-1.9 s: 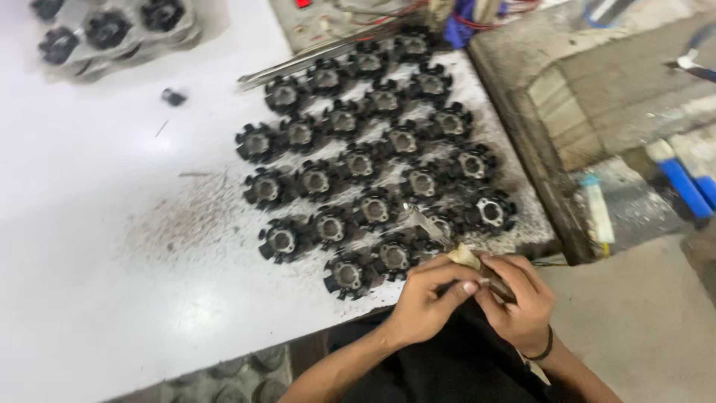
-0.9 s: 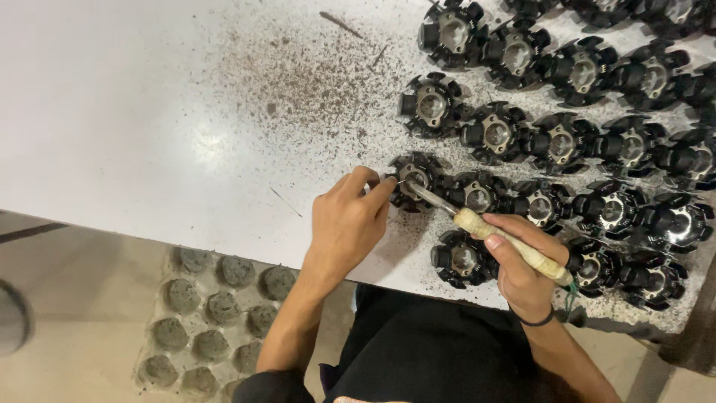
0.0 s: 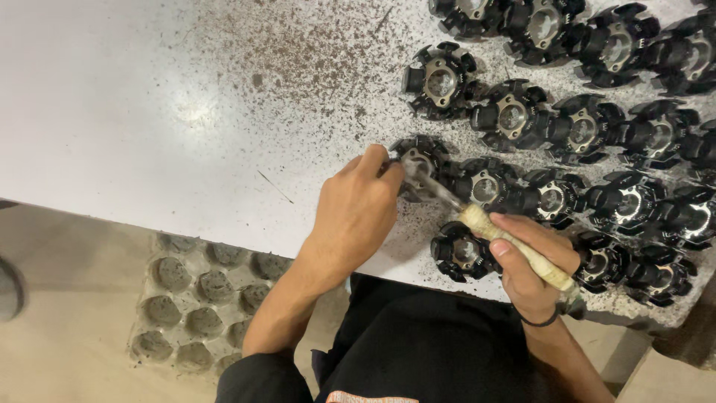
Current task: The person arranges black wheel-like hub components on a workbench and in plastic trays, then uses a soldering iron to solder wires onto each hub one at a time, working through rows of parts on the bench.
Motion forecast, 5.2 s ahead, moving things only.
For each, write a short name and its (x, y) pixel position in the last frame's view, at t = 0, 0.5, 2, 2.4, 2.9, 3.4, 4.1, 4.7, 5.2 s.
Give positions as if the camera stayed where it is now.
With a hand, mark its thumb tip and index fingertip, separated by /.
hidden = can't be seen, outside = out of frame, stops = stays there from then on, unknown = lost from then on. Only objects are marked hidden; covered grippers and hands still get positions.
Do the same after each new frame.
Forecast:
soldering iron with cream handle: (487, 227) (488, 225) (510, 144) (509, 146) (515, 143) (511, 143) (549, 55) (544, 54) (541, 57)
thin solder wire: (394, 162) (394, 163) (422, 79) (423, 81) (423, 80) (422, 74) outside (442, 3) outside
left hand: (385, 190)/(393, 179) (385, 191)/(397, 171) (401, 81)/(415, 77) (408, 80)/(414, 76) (406, 86)/(414, 82) (405, 81)/(414, 75) outside outside (423, 2)/outside
right hand: (496, 240)/(507, 224) (500, 243)/(499, 219) (519, 152)/(516, 132) (519, 154)/(515, 132) (528, 153)/(525, 132) (523, 154)/(519, 133) (558, 61)/(553, 37) (552, 60)/(546, 36) (553, 65)/(551, 39)

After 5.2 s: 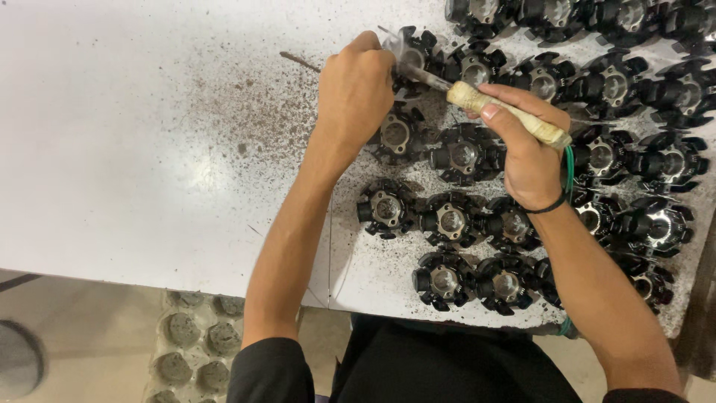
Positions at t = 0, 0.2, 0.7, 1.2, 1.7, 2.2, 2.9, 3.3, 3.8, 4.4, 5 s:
soldering iron with cream handle: (481, 103) (482, 103) (542, 85) (552, 48) (546, 52) (548, 53) (552, 52) (550, 133) (543, 126) (551, 123) (544, 126)
thin solder wire: (394, 63) (393, 62) (389, 56) outside (454, 8) (457, 8) (463, 5) (451, 68) (453, 75) stops
left hand: (378, 68)/(386, 64) (382, 64)/(384, 63) (390, 53)/(381, 60) outside (444, 5)/(452, 5) (448, 3)/(454, 3) (455, 0)/outside (436, 74)/(449, 65) (442, 80)/(444, 77) (439, 82)/(445, 82) (443, 77)/(447, 71)
right hand: (491, 109)/(486, 88) (491, 107)/(483, 86) (543, 87)/(541, 68) (557, 53)/(553, 32) (548, 56)/(544, 37) (559, 55)/(551, 39) (561, 55)/(556, 37) (555, 134)/(554, 113) (551, 129)/(542, 111) (562, 130)/(556, 110) (555, 130)/(546, 111)

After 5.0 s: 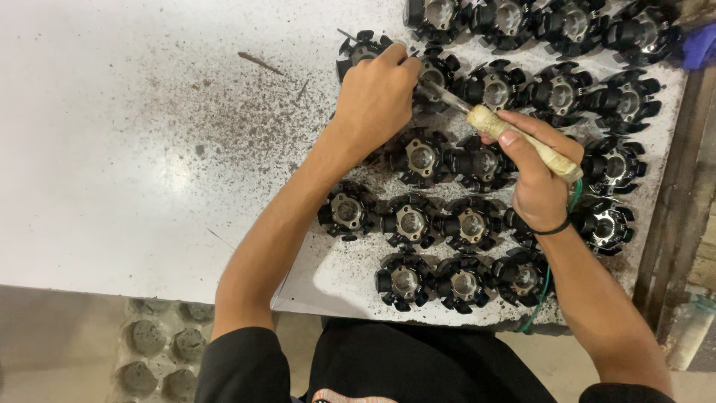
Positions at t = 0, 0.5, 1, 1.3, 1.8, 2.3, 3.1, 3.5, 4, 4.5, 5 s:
soldering iron with cream handle: (499, 130) (494, 204) (487, 202) (487, 203) (486, 203) (489, 204) (468, 266) (468, 270) (474, 265) (471, 265) (483, 327)
thin solder wire: (420, 78) (411, 147) (409, 150) (407, 154) (408, 154) (410, 151) (397, 214) (397, 218) (399, 214) (403, 206) (390, 277)
left hand: (404, 81)/(408, 75) (397, 160)/(407, 146) (398, 164)/(401, 156) (397, 161)/(405, 155) (394, 164)/(397, 162) (400, 155)/(401, 147) (387, 225)/(392, 215) (386, 225)/(394, 216) (386, 227)/(394, 218) (390, 219)/(394, 213) (376, 290)/(385, 279)
right hand: (509, 134)/(500, 115) (498, 211)/(498, 192) (496, 209)/(489, 190) (494, 212)/(492, 191) (501, 212)/(498, 192) (503, 212)/(501, 190) (477, 275)/(476, 254) (479, 281)/(475, 258) (486, 278)/(482, 260) (482, 279)/(480, 259) (494, 338)/(491, 313)

